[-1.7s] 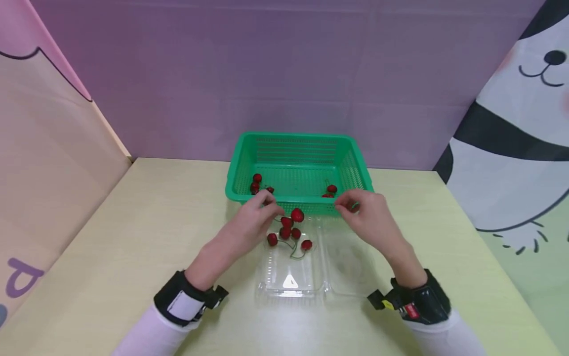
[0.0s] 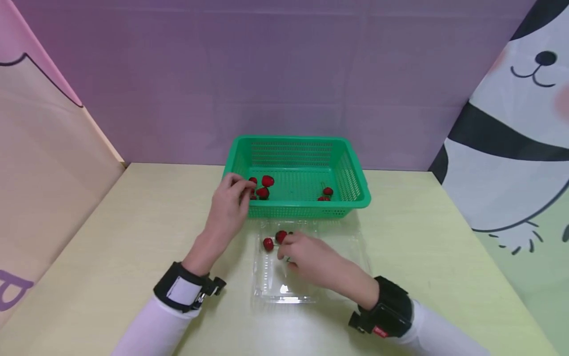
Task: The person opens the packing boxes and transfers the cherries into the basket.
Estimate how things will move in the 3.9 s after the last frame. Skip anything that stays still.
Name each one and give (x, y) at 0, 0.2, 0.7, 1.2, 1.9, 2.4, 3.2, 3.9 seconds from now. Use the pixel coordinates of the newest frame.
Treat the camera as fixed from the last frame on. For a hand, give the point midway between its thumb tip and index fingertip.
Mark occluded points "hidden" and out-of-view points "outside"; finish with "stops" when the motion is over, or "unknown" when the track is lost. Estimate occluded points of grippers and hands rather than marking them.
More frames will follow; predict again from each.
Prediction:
pair of red cherries: (265, 187) (263, 188) (254, 195) hidden hidden hidden hidden hidden
pair of red cherries: (275, 241) (275, 241) (275, 241) (275, 241) (274, 240) (273, 241) (282, 242) (290, 233)
left hand: (254, 188) (252, 188) (252, 191) (251, 192) (252, 193) (253, 194) (256, 194) (266, 195)
right hand: (287, 263) (286, 263) (284, 261) (281, 260) (287, 253) (291, 249) (295, 238) (299, 227)

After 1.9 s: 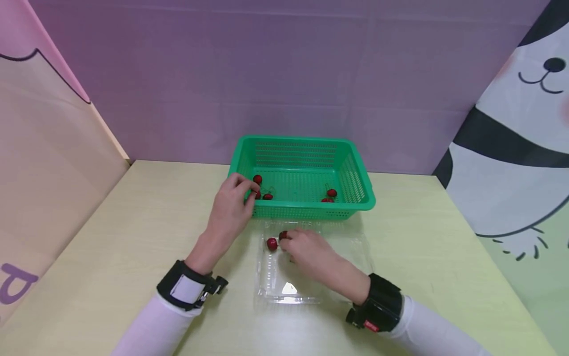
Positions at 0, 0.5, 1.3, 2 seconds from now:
pair of red cherries: (277, 240) (277, 242) (286, 242) (294, 233)
left hand: (257, 193) (258, 194) (261, 194) (271, 195)
right hand: (290, 253) (295, 249) (299, 238) (303, 227)

